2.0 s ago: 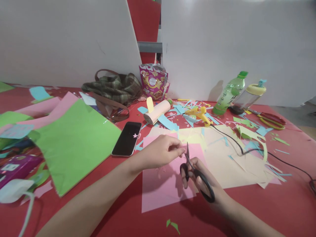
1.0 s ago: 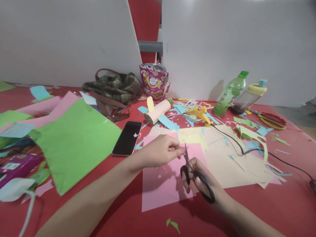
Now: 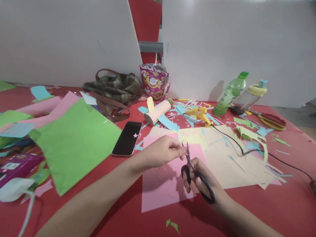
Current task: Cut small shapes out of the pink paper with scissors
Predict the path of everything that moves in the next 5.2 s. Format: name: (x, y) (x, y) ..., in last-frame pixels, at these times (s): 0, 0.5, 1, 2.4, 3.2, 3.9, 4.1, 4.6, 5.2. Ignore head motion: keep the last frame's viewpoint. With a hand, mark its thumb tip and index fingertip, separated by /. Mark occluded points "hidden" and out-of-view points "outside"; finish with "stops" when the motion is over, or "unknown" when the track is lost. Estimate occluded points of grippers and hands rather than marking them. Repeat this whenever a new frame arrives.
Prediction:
black-handled scissors: (193, 171) (194, 171) (195, 169) (196, 169) (198, 170) (196, 170) (195, 169) (193, 168) (206, 156)
small pink paper piece: (186, 151) (188, 151) (189, 151) (191, 154) (192, 155) (192, 154) (191, 154) (190, 154) (194, 166)
left hand: (173, 152)/(167, 162) (173, 151)/(170, 163) (173, 152)/(173, 164) (176, 153)/(174, 166) (175, 155)/(174, 170) (176, 154)/(174, 169) (175, 153)/(173, 169) (174, 153)/(166, 165) (175, 171)/(171, 180)
right hand: (182, 180)/(178, 176) (183, 178)/(180, 175) (183, 176)/(180, 175) (181, 173)/(179, 174) (181, 174)/(176, 173) (180, 173)/(178, 175) (180, 173)/(177, 175) (176, 171)/(180, 173) (178, 164)/(186, 158)

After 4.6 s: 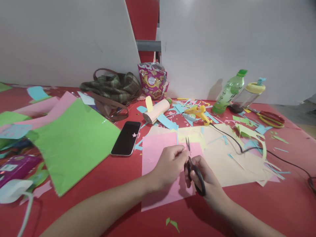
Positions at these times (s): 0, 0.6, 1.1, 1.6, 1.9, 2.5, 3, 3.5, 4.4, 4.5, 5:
black-handled scissors: (192, 167) (204, 154) (199, 160) (201, 155) (199, 156) (198, 157) (197, 158) (198, 158) (194, 163) stops
small pink paper piece: (189, 153) (193, 164) (190, 170) (191, 162) (190, 164) (188, 165) (188, 165) (187, 164) (183, 167) stops
left hand: (173, 152)/(165, 164) (174, 169)/(170, 178) (170, 174)/(161, 176) (142, 137)/(143, 137) (122, 134)/(113, 125) (121, 133)/(111, 125) (122, 134)/(114, 127) (162, 172)/(167, 164) (169, 171)/(169, 181) stops
right hand: (175, 170)/(179, 172) (177, 162)/(185, 157) (172, 174)/(181, 164) (173, 163)/(185, 158) (173, 165)/(183, 161) (171, 166)/(181, 161) (171, 166)/(181, 161) (171, 165)/(183, 161) (167, 173)/(180, 166) stops

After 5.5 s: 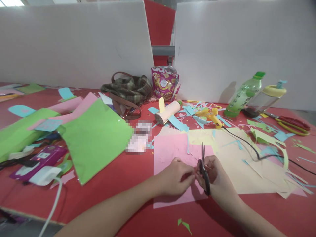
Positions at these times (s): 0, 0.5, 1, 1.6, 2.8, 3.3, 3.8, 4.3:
small pink paper piece: (196, 172) (196, 169) (195, 167) (191, 130) (192, 143) (192, 143) (194, 146) (195, 149)
left hand: (176, 178)/(175, 185) (179, 175)/(177, 184) (177, 168)/(175, 180) (175, 132)/(174, 143) (177, 144)/(174, 157) (178, 143)/(176, 155) (178, 147)/(175, 159) (177, 150)/(173, 162)
right hand: (180, 175)/(189, 169) (178, 175)/(191, 169) (181, 171)/(191, 168) (192, 178)/(187, 170) (187, 175)/(184, 169) stops

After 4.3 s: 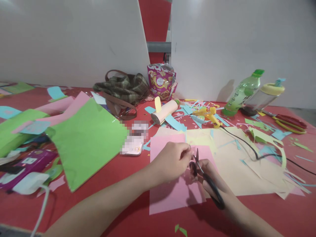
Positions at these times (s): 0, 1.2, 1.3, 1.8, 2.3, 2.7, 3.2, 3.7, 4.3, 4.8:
black-handled scissors: (201, 172) (202, 170) (201, 169) (199, 168) (201, 174) (200, 174) (216, 166) (217, 164) (215, 166) (215, 166)
small pink paper piece: (193, 151) (187, 140) (186, 139) (186, 139) (191, 147) (191, 147) (201, 172) stops
left hand: (174, 152)/(170, 165) (172, 142)/(171, 154) (171, 141)/(170, 153) (170, 140)/(166, 155) (175, 148)/(170, 161) (174, 149)/(170, 162) (182, 171)/(177, 186) (182, 175)/(178, 190) (185, 173)/(179, 187) (178, 168)/(173, 182)
right hand: (184, 181)/(182, 176) (184, 174)/(189, 176) (183, 174)/(189, 176) (185, 181)/(186, 176) (190, 190)/(184, 179) (188, 190)/(183, 179) (188, 173)/(199, 168) (187, 172)/(200, 168) (186, 177)/(198, 169) (186, 171)/(198, 168)

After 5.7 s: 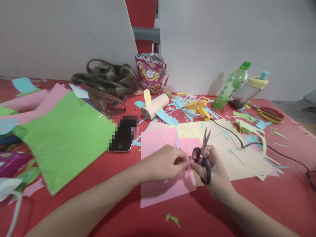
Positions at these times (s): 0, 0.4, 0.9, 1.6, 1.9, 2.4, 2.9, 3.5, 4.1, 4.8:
black-handled scissors: (203, 155) (198, 155) (190, 165) (192, 162) stops
small pink paper piece: (191, 161) (181, 143) (181, 138) (183, 141) (183, 141) (184, 141) (184, 140) (183, 140) (183, 141) (183, 143)
left hand: (173, 164)/(168, 176) (164, 145)/(162, 155) (163, 138)/(161, 149) (165, 143)/(166, 152) (166, 143)/(166, 153) (166, 144)/(166, 153) (166, 144)/(167, 153) (166, 142)/(164, 153) stops
right hand: (175, 163)/(187, 158) (179, 163)/(184, 159) (176, 180)/(172, 169) (182, 174)/(174, 167) (182, 173)/(174, 166) (182, 173)/(175, 167) (181, 170)/(176, 167) (180, 172)/(178, 169) stops

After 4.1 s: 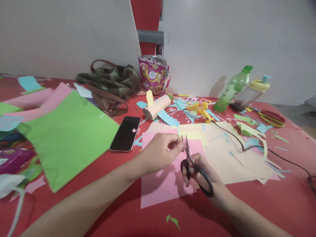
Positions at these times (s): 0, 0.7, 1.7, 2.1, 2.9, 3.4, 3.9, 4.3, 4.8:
black-handled scissors: (192, 164) (193, 164) (206, 153) (206, 154) (202, 155) (195, 164) stops
small pink paper piece: (184, 143) (184, 144) (192, 158) (193, 159) (189, 151) (184, 141) (184, 143) (184, 145) (186, 148)
left hand: (166, 144)/(166, 155) (167, 145)/(167, 156) (173, 159)/(174, 169) (175, 163)/(170, 173) (171, 152)/(168, 163) (167, 143)/(165, 154) (168, 145)/(165, 156) (168, 149)/(162, 159) (169, 152)/(165, 163)
right hand: (181, 174)/(179, 170) (181, 174)/(177, 170) (178, 163)/(190, 158) (178, 161)/(190, 157) (178, 163)/(187, 162) (182, 175)/(179, 170) (183, 178)/(180, 172) stops

